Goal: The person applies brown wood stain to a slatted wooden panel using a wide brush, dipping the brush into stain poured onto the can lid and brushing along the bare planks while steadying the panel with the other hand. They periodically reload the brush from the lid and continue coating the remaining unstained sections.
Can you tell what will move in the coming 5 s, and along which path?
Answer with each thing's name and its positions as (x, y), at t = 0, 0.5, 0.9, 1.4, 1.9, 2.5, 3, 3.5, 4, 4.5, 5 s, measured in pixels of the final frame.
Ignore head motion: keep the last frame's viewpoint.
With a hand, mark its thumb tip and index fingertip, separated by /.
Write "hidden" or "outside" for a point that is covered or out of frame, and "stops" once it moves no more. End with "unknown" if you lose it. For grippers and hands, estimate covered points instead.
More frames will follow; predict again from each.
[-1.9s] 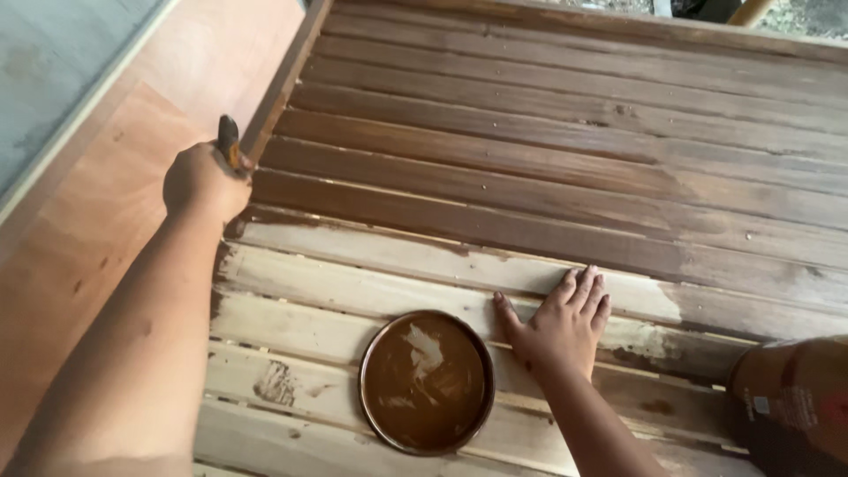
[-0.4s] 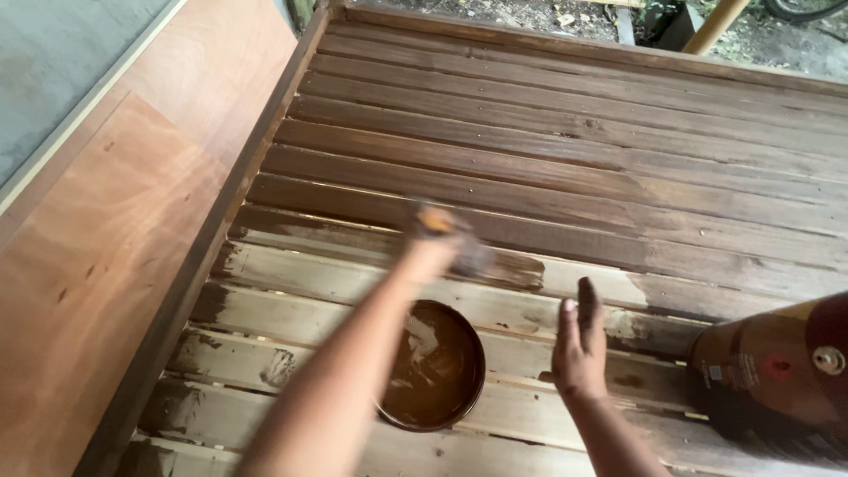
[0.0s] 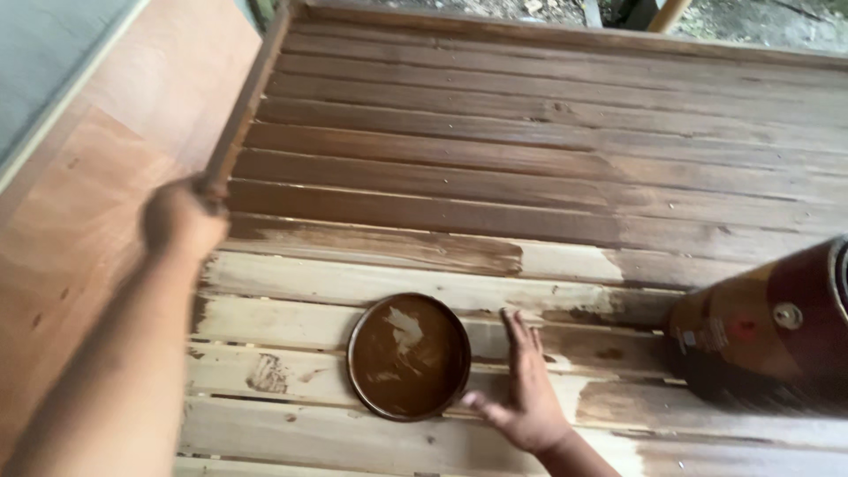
wide paintbrush with orange and black handle: (209, 193) (380, 371) (413, 401) (242, 294) (420, 283) (406, 262) (271, 229) (418, 255) (410, 238) (213, 179) (204, 183)
left hand: (216, 205)/(221, 197) (379, 380)/(394, 369) (406, 418)/(433, 412) (256, 311)/(269, 290) (422, 304)/(433, 291) (414, 283)/(425, 263) (289, 227)/(288, 227) (403, 274)/(421, 258) (397, 230)/(406, 229) (240, 192)/(240, 186) (224, 179)/(211, 196)
right hand: (464, 397)/(510, 312) (429, 418)/(494, 321) (432, 424)/(490, 319) (463, 407)/(487, 315) (494, 337)/(510, 297) (492, 339)/(513, 295) (492, 339)/(512, 294) (492, 335)/(513, 293) (492, 337)/(515, 294) (495, 341)/(518, 294) (493, 345)/(517, 295)

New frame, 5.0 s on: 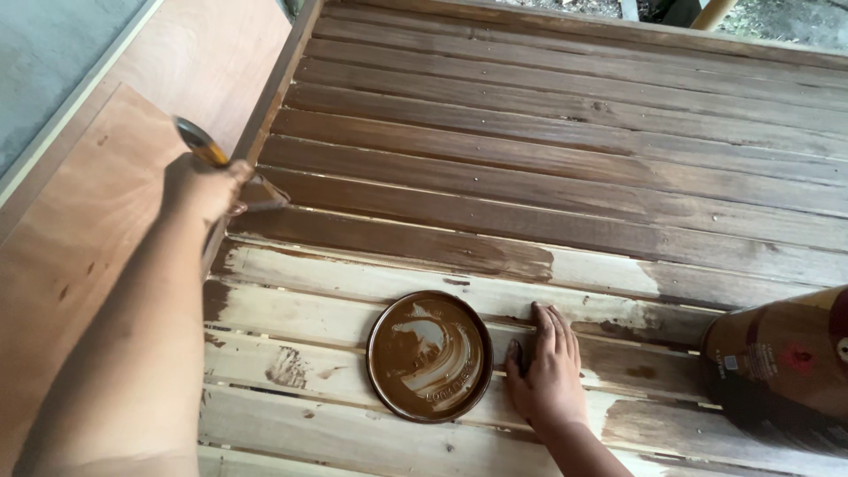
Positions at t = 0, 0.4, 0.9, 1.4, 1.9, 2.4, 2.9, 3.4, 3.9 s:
wide paintbrush with orange and black handle: (232, 168) (338, 171) (251, 173) (453, 231) (236, 212) (456, 245) (208, 207) (262, 214) (455, 246)
left hand: (251, 165)/(238, 182) (359, 179)/(350, 189) (269, 173)/(251, 183) (476, 227)/(456, 237) (264, 210)/(261, 216) (460, 255)/(452, 249) (245, 203)/(239, 208) (266, 201)/(262, 212) (475, 235)/(470, 237)

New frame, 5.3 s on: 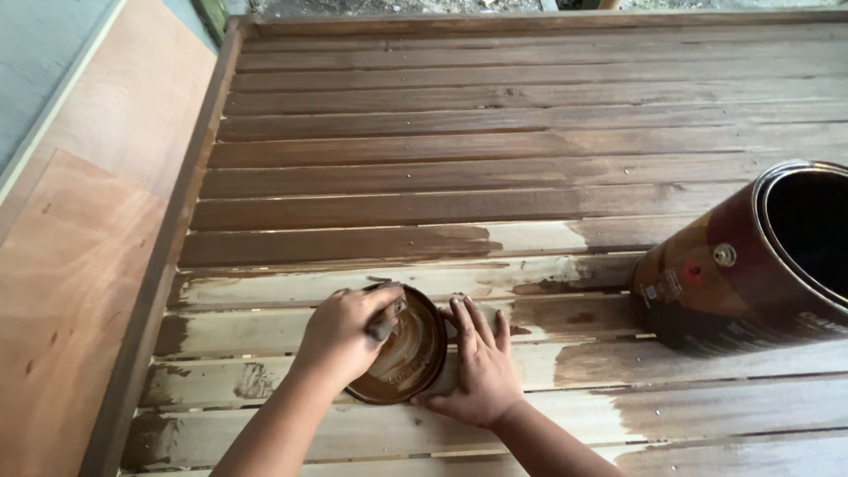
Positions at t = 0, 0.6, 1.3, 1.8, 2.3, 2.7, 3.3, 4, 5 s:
wide paintbrush with orange and black handle: (386, 313) (396, 393) (379, 345) (325, 234) (524, 219) (405, 239) (556, 228) (423, 242) (438, 240)
left hand: (388, 319)/(398, 295) (390, 404)/(415, 389) (397, 346)/(412, 336) (350, 236)/(349, 226) (538, 221)/(528, 216) (366, 242)/(397, 220) (560, 227)/(548, 224) (423, 234)/(417, 235) (427, 254)/(444, 239)
right hand: (416, 402)/(462, 299) (422, 403)/(462, 297) (420, 405)/(468, 299) (477, 361)/(501, 306) (477, 364)/(499, 308) (471, 361)/(496, 307) (467, 371)/(490, 312) (460, 365)/(485, 311) (467, 363)/(492, 308)

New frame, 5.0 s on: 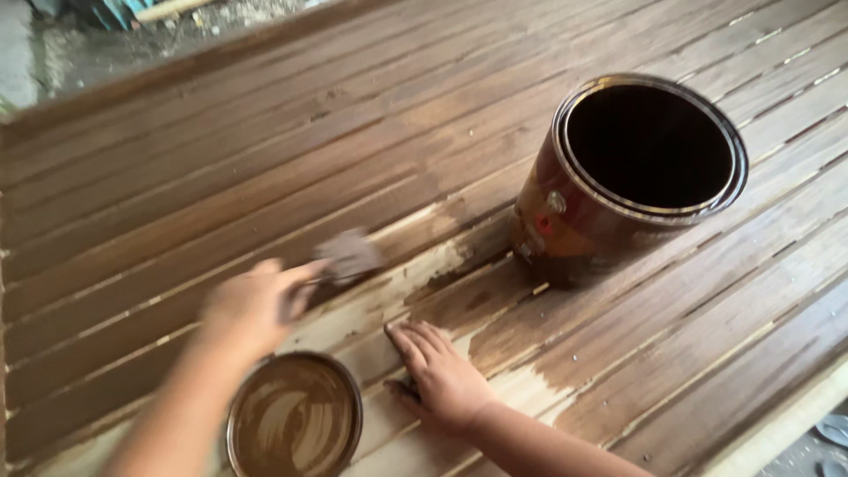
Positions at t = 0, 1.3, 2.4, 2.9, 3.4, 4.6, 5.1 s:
wide paintbrush with orange and black handle: (315, 276) (406, 243) (450, 203) (301, 260) (448, 192) (462, 198) (262, 311)
left hand: (309, 296)/(322, 271) (391, 247)/(409, 240) (439, 213)/(444, 203) (292, 264)/(300, 257) (442, 202)/(442, 195) (454, 205)/(461, 201) (259, 334)/(274, 298)

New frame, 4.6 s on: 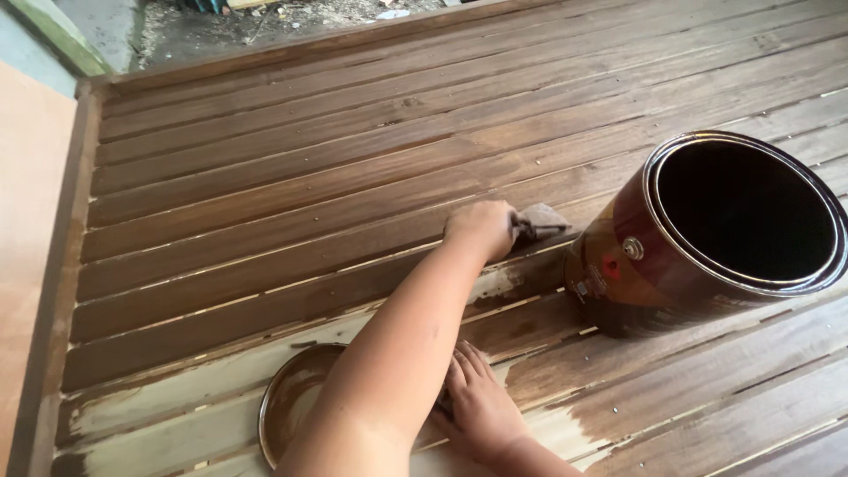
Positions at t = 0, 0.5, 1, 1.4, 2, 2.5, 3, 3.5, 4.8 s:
wide paintbrush with orange and black handle: (517, 225) (305, 298) (299, 270) (395, 222) (301, 276) (96, 324) (412, 250) (100, 363) (71, 410)
left hand: (507, 231)/(515, 227) (299, 320)/(318, 288) (312, 261)/(306, 240) (425, 214)/(421, 204) (324, 282)/(322, 262) (117, 336)/(108, 312) (417, 254)/(415, 245) (145, 360)/(143, 341) (102, 385)/(113, 387)
right hand: (428, 409)/(441, 344) (423, 394)/(438, 330) (421, 397)/(438, 332) (424, 402)/(437, 336) (425, 397)/(440, 333) (426, 394)/(440, 329) (429, 390)/(440, 328) (426, 388)/(438, 326) (360, 350)/(362, 308)

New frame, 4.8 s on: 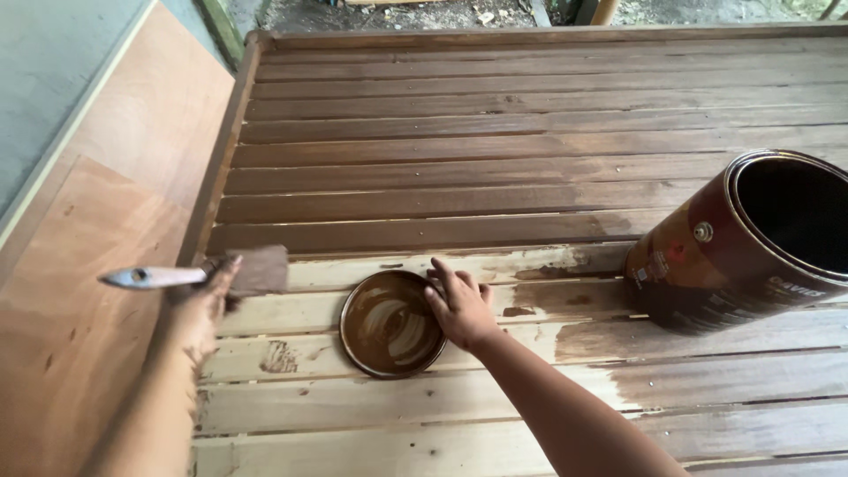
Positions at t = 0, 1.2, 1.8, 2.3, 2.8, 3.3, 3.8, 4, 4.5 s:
wide paintbrush with orange and black handle: (208, 274) (363, 325) (547, 351) (651, 228) (736, 206) (728, 167) (649, 200) (625, 244) (587, 380)
round stain can lid: (394, 323) (454, 383) (656, 418) (689, 414) stops
left hand: (234, 262)/(235, 269) (355, 315)/(368, 306) (549, 345)/(552, 334) (676, 226)/(664, 201) (731, 229)/(726, 209) (739, 144)/(719, 155) (616, 192)/(619, 197) (588, 237)/(595, 246) (561, 366)/(566, 368)
right hand: (428, 293)/(435, 261) (499, 336)/(518, 322) (683, 349)/(693, 346) (688, 333)/(811, 282) (706, 311)/(833, 256) (694, 323)/(819, 270) (719, 331)/(788, 300) (753, 344)/(766, 314) (742, 417)/(771, 370)

